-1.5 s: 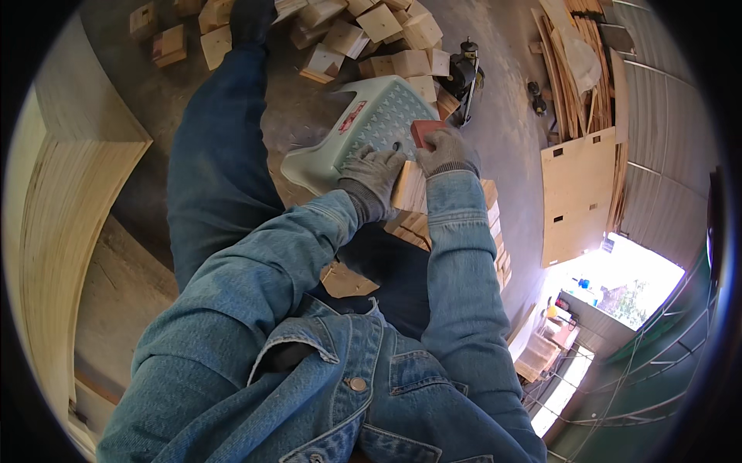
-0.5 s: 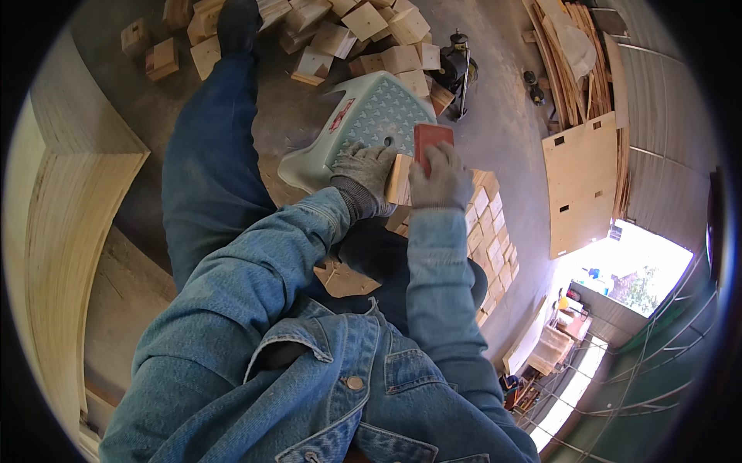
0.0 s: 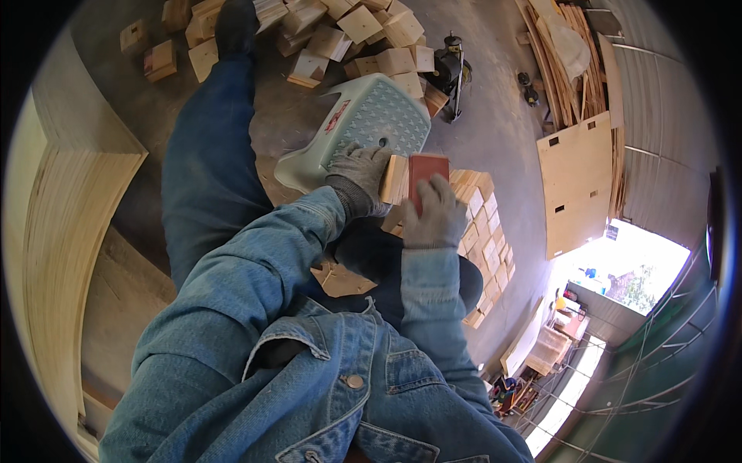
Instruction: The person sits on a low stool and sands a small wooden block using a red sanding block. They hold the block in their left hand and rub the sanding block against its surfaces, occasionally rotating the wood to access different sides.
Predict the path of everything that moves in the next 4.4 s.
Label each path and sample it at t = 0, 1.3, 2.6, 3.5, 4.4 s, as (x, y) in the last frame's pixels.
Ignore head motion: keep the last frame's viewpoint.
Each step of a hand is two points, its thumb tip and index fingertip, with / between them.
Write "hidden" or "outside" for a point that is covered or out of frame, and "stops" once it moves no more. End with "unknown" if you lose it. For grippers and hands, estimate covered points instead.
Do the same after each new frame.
small layered wooden block: (400, 181) (402, 182) (366, 167) (370, 165) (378, 166)
red sanding block: (428, 182) (428, 220) (418, 218) (411, 150) (414, 162)
left hand: (392, 203)/(385, 153) (390, 206)/(387, 153) (345, 204)/(356, 142) (370, 189)/(367, 146) (371, 188)/(368, 144)
right hand: (406, 203)/(419, 182) (412, 238)/(430, 220) (399, 236)/(420, 221) (394, 179)/(402, 159) (397, 186)/(405, 166)

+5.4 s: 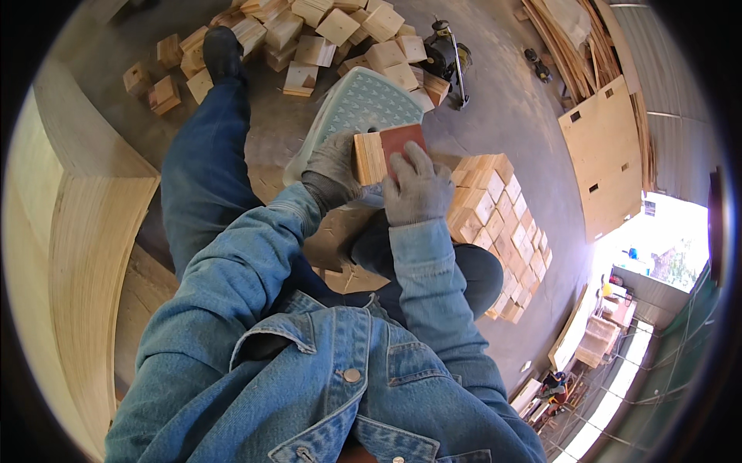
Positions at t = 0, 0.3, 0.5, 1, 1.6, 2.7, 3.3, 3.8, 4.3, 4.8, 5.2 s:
red sanding block: (405, 150) (411, 176) (410, 183) (404, 165) (399, 119) (403, 136) (403, 135) (407, 153) (407, 158) (407, 132) (414, 200)
right hand: (390, 181)/(395, 159) (397, 206)/(401, 182) (395, 212)/(399, 189) (388, 194)/(396, 171) (384, 147)/(391, 126) (387, 158)/(393, 136) (389, 159)/(394, 138) (387, 177)/(397, 156) (391, 182)/(399, 161) (390, 158)/(398, 137) (395, 222)/(411, 199)

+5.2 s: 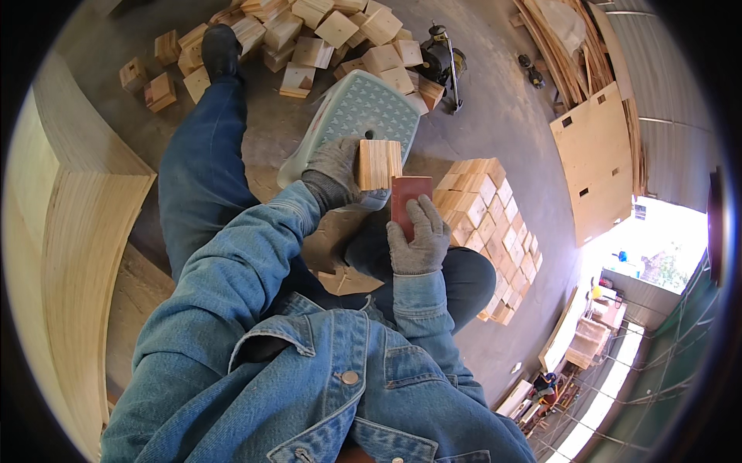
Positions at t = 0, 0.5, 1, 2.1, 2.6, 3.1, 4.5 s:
red sanding block: (410, 204) (389, 117) (387, 194) (381, 196) (386, 142) (405, 181) (411, 211)
right hand: (392, 226)/(407, 203) (380, 141)/(388, 118) (371, 221)/(382, 195) (368, 226)/(378, 199) (376, 166)/(384, 142) (387, 205)/(403, 180) (397, 221)/(422, 198)

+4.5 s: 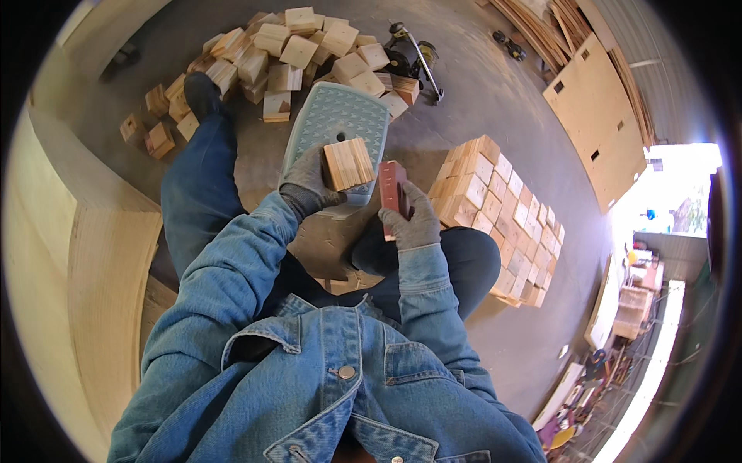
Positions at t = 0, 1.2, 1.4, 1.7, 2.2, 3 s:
small layered wooden block: (348, 163) (344, 149) (342, 166) (344, 164) (340, 165) (326, 178)
red sanding block: (393, 198) (414, 180) (408, 177) (403, 181) (386, 184) (369, 175)
left hand: (345, 194)/(337, 149) (326, 184)/(346, 136) (322, 215)/(339, 172) (323, 211)/(330, 160) (324, 201)/(307, 143) (318, 209)/(312, 155)
right hand: (380, 211)/(402, 184) (410, 188)/(421, 175) (404, 186)/(418, 172) (396, 188)/(413, 174) (379, 191)/(396, 178) (358, 190)/(379, 171)

